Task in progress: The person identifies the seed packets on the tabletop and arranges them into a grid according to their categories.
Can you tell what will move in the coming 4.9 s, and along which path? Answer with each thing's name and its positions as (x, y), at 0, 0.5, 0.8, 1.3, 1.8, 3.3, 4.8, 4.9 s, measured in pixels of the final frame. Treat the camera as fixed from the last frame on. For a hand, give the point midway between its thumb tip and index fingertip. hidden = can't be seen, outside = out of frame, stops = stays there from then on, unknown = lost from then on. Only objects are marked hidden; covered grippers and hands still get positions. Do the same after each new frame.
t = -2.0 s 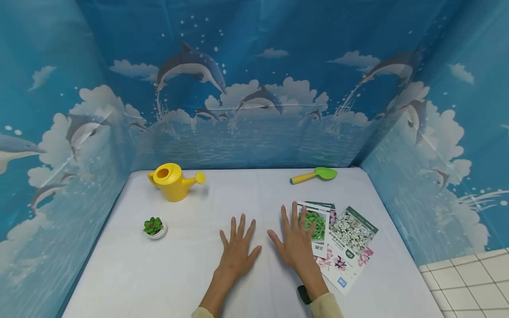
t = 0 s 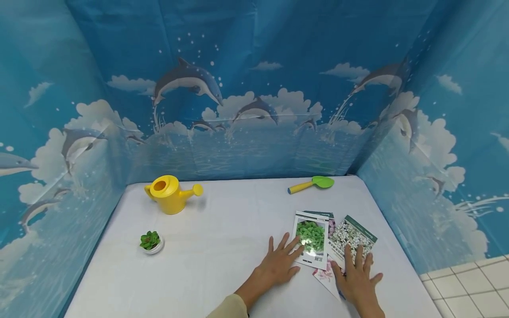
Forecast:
green leaf seed packet: (309, 239) (305, 242) (299, 243) (292, 244) (280, 249) (248, 264) (235, 271) (235, 271)
left hand: (309, 256) (304, 258) (299, 260) (296, 260) (288, 265) (263, 279) (248, 288) (248, 288)
right hand: (346, 253) (347, 253) (347, 254) (347, 255) (346, 251) (342, 246) (330, 238) (328, 238)

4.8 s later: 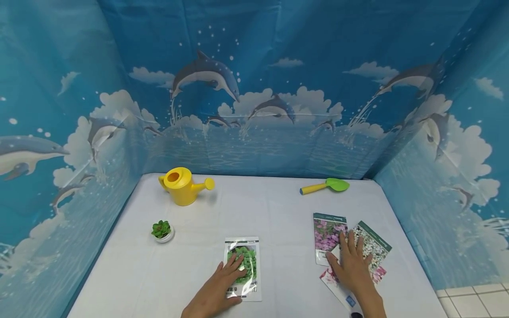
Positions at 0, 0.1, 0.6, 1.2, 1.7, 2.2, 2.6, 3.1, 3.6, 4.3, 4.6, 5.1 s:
white flower seed packet: (363, 249) (363, 249) (363, 249) (364, 251) (364, 251) (359, 248) (357, 248) (353, 247) (360, 251) (348, 244) (348, 244) (343, 246)
purple flower seed packet: (332, 238) (332, 238) (332, 238) (331, 239) (331, 239) (326, 239) (323, 239) stops
left hand: (254, 286) (253, 286) (255, 277) (253, 263) (253, 263) unknown
right hand: (341, 243) (339, 243) (330, 239) (327, 237) (326, 236) (322, 236) (319, 236) (316, 235) (320, 236) (321, 234) (339, 234) (336, 238)

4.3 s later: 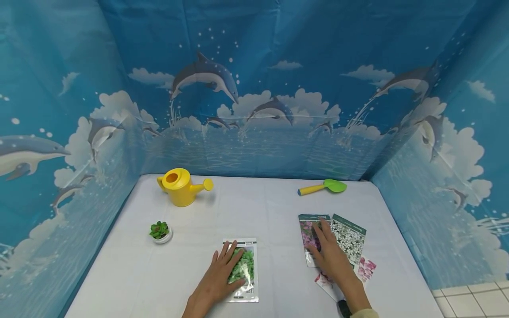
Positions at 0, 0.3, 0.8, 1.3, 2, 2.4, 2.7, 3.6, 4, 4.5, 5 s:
white flower seed packet: (345, 244) (345, 244) (341, 246) (330, 249) (317, 249) (309, 250) (307, 252) (296, 256) (290, 261) (286, 267) (286, 268)
right hand: (319, 234) (337, 234) (334, 238) (323, 241) (310, 246) (303, 250) (301, 251) (291, 256) (284, 262) (280, 267) unknown

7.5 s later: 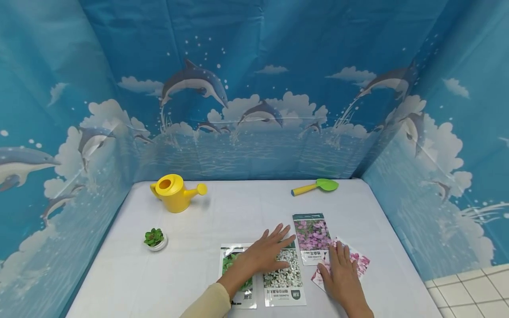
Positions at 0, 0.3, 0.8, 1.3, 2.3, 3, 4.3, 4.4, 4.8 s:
purple flower seed packet: (313, 238) (313, 238) (313, 238) (313, 239) (308, 233) (298, 225) (286, 218) (285, 217) (279, 214)
left hand: (300, 251) (312, 252) (318, 257) (318, 257) (316, 251) (310, 240) (296, 230) (295, 229) (289, 226)

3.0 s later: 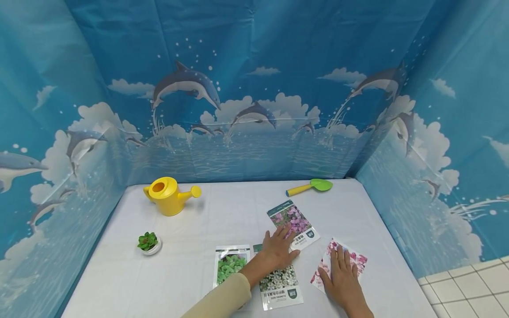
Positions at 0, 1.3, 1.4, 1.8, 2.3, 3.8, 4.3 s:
purple flower seed packet: (293, 225) (280, 219) (279, 218) (273, 215) (267, 212) (246, 215) (240, 218)
left hand: (305, 240) (291, 231) (290, 230) (283, 227) (276, 223) (250, 224) (243, 225)

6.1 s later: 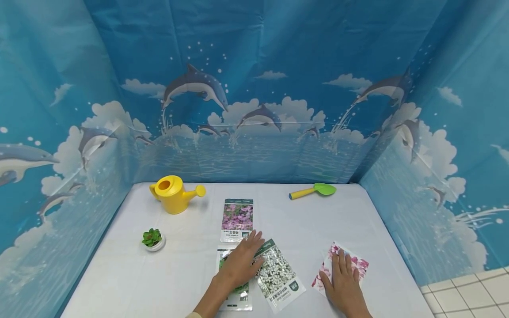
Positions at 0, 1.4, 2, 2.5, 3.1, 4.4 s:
white flower seed packet: (274, 274) (278, 277) (279, 280) stops
white packet with pink blossoms: (340, 276) (340, 276) (340, 276) (340, 276) (338, 274) (328, 253)
left hand: (271, 249) (297, 284) (297, 292) (297, 291) (298, 291) (237, 247)
right hand: (335, 263) (334, 262) (334, 261) (334, 261) (333, 261) (321, 248)

